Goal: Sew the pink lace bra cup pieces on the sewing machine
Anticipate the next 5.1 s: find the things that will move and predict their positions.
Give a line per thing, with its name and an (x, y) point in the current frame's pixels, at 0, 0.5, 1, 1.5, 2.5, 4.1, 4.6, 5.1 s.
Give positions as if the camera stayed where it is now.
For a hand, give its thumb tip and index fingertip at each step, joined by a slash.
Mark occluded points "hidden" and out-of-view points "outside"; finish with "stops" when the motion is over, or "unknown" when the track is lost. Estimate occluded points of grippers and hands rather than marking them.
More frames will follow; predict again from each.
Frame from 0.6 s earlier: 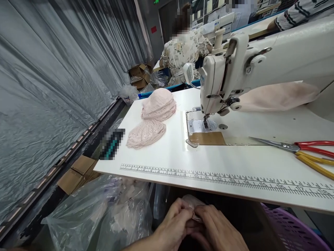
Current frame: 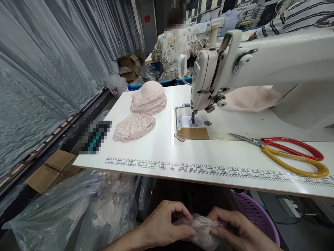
left hand: (195, 234)/(192, 222) (206, 250)/(195, 234) outside/(196, 241) outside/(195, 232) (190, 232)/(193, 231) (186, 244)/(190, 236) (184, 238)/(189, 234) outside/(194, 238)
right hand: (204, 227)/(208, 237) (201, 226)/(212, 240) (205, 227)/(213, 241) (206, 227)/(212, 241) (207, 229)/(216, 243) unknown

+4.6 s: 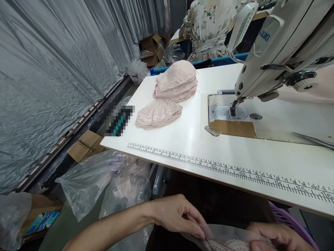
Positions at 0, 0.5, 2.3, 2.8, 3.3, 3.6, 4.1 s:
pink lace bra cup with mesh lining: (230, 241) (233, 244) hidden (166, 72) (175, 79) (165, 75) (165, 75)
left hand: (211, 242)/(215, 237) outside/(219, 242) unknown

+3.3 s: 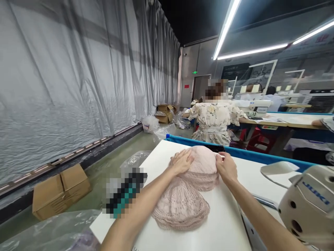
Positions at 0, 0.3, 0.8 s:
pink lace cup piece: (181, 204) (181, 204) (174, 200)
left hand: (194, 157)/(192, 150) (198, 205)/(199, 200) (199, 218)/(198, 219)
right hand: (214, 151)/(218, 150) (205, 196)/(203, 195) (208, 216)/(201, 218)

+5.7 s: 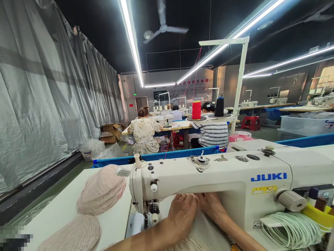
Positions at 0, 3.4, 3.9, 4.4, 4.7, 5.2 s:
sheer pale pink mesh piece: (202, 227) outside stops
sheer pale pink mesh piece: hidden (178, 203) (182, 202) outside outside hidden
right hand: (188, 185)/(189, 178) (181, 195)/(180, 188) (183, 187)/(183, 181) (220, 212)/(215, 222) outside unknown

